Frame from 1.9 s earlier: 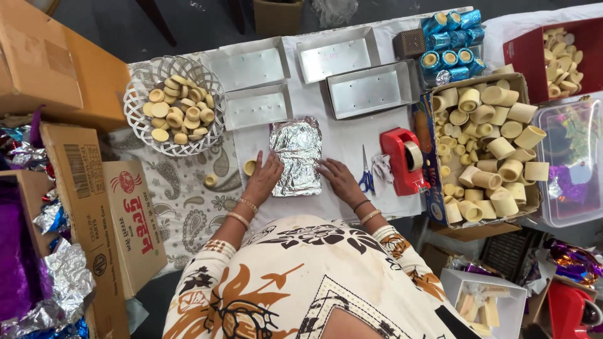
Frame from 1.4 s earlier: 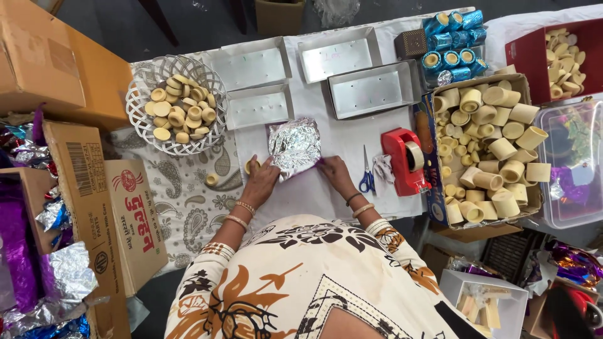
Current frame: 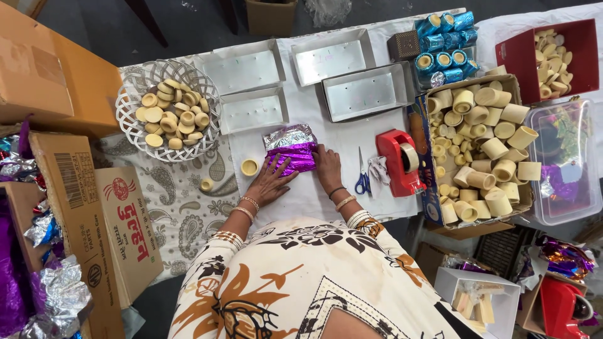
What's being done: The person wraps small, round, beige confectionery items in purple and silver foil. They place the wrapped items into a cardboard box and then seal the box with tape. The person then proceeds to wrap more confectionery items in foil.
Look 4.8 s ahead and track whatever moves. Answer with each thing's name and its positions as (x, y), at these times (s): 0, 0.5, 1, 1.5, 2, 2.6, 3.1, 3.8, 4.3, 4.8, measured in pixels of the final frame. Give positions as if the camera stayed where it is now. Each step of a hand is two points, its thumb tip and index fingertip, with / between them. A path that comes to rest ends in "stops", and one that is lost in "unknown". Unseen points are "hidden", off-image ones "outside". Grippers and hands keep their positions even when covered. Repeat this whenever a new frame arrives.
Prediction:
hollow beige cylinder: (249, 168) (249, 168) (249, 168) (249, 168) (249, 168) (249, 168) (249, 168) (289, 149) stops
left hand: (290, 188)/(298, 171) (291, 188)/(297, 173) (292, 188)/(301, 171) (291, 189)/(301, 172) (292, 191)/(297, 177) (293, 188)/(301, 170) (277, 177)/(288, 162) (291, 157)/(284, 141) (290, 160)/(292, 144) (290, 158)/(293, 142)
right hand: (313, 153)/(315, 151) (289, 172)/(289, 154) (313, 147)/(320, 130) (302, 140)/(308, 115) (273, 161)/(267, 150) (306, 172)/(303, 162) (302, 167)/(295, 151) (301, 164)/(298, 153) (301, 165)/(303, 140) (302, 171)/(301, 164)

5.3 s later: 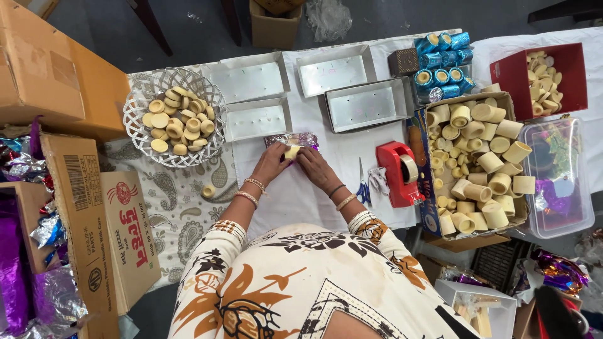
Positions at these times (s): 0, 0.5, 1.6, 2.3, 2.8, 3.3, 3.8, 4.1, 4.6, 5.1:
right hand: (300, 163)/(298, 157) (297, 152)/(296, 147) (300, 149)/(296, 143) (309, 149)/(311, 143) (316, 148)/(317, 143) (427, 173)/(427, 171) (416, 184)/(417, 181) (411, 185)/(416, 184) (415, 186)/(416, 185) (415, 191)/(422, 189)

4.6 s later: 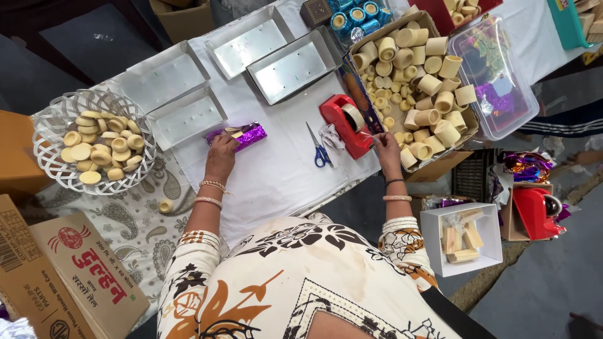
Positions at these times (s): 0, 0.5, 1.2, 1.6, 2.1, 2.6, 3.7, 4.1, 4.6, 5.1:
strip of clear tape: (368, 136) (375, 144) (373, 147) (375, 149) (302, 151) (239, 130) hidden hidden hidden hidden
left hand: (233, 147)/(238, 143) (233, 146)/(238, 143) (232, 146)/(237, 143) (235, 147)/(239, 143) (236, 147)/(239, 132) (237, 149)/(233, 123) (239, 150)/(232, 124) (240, 150)/(233, 124) (240, 150)/(234, 125) (240, 149)/(235, 129)
right hand: (374, 138)/(375, 137) (376, 143)/(382, 139) (375, 145)/(383, 143) (376, 146)/(384, 143) (299, 152)/(306, 145) (244, 141)/(246, 129) (243, 141)/(242, 132) (247, 137)/(250, 131) (249, 150)/(240, 142) (249, 146)/(240, 139)

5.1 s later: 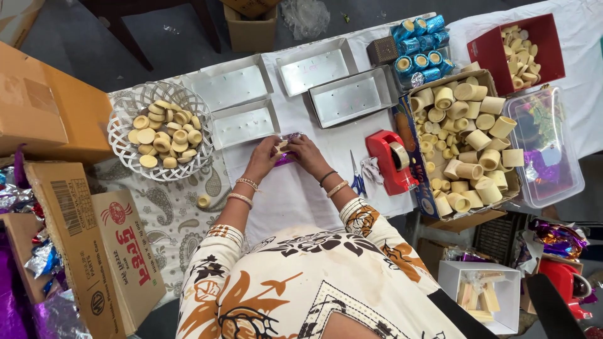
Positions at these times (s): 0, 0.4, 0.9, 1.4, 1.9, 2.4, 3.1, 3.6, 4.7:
left hand: (280, 158)/(280, 139) (269, 142)/(286, 132) (274, 143)/(275, 139) (274, 157)/(277, 155) (279, 163)/(276, 157) (276, 157)/(277, 153) (281, 157)/(279, 152) (284, 163)/(285, 151) (288, 172)/(281, 145)
right hand: (289, 157)/(283, 149) (288, 158)/(282, 150) (289, 157)/(288, 142) (289, 155)/(287, 149) (289, 154)/(289, 152) (288, 154)/(289, 152) (296, 146)/(293, 144) (292, 158)/(292, 150) (298, 168)/(302, 154)

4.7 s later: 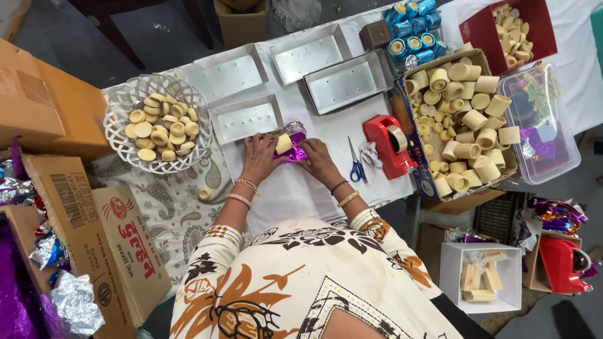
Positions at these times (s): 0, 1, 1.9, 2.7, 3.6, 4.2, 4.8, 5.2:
strip of clear tape: hidden hidden hidden (413, 169) (409, 172) (406, 170) (355, 167) (311, 165)
left hand: (286, 165)/(277, 138) (279, 168)/(283, 153) (281, 172)/(284, 150) (280, 172)/(283, 151) (278, 172)/(281, 151) (274, 169)/(266, 146) (290, 162)/(290, 159) (310, 164)/(309, 164)
right hand: (295, 160)/(298, 146) (292, 167)/(295, 162) (328, 146)/(323, 149) (411, 169)/(413, 168) (412, 172)/(412, 173) (406, 172)/(408, 171) (359, 167)/(355, 165) (316, 168)/(311, 161)

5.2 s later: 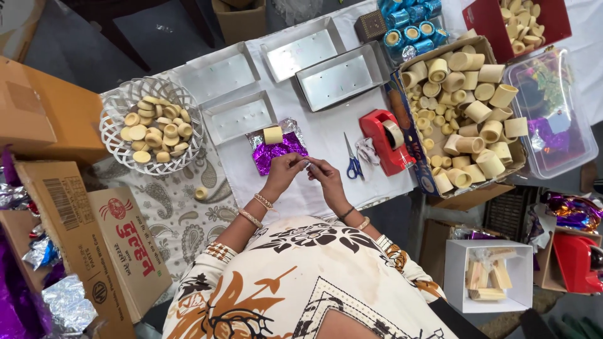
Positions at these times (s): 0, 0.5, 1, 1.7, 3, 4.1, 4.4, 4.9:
strip of clear tape: (307, 164) (294, 171) (291, 169) hidden hidden hidden hidden hidden
left hand: (306, 163)/(305, 162) (291, 170)/(291, 166) (283, 175)/(280, 173) (269, 157)/(260, 140) (267, 171)/(266, 163) (261, 169)/(255, 164) (270, 181)/(276, 169) (274, 182)/(272, 167)
right hand: (312, 167)/(306, 159) (298, 176)/(290, 173) (309, 165)/(302, 168) (282, 140)/(283, 126) (296, 154)/(299, 136) (302, 158)/(304, 149) (302, 157)/(304, 147) (302, 153)/(305, 148)

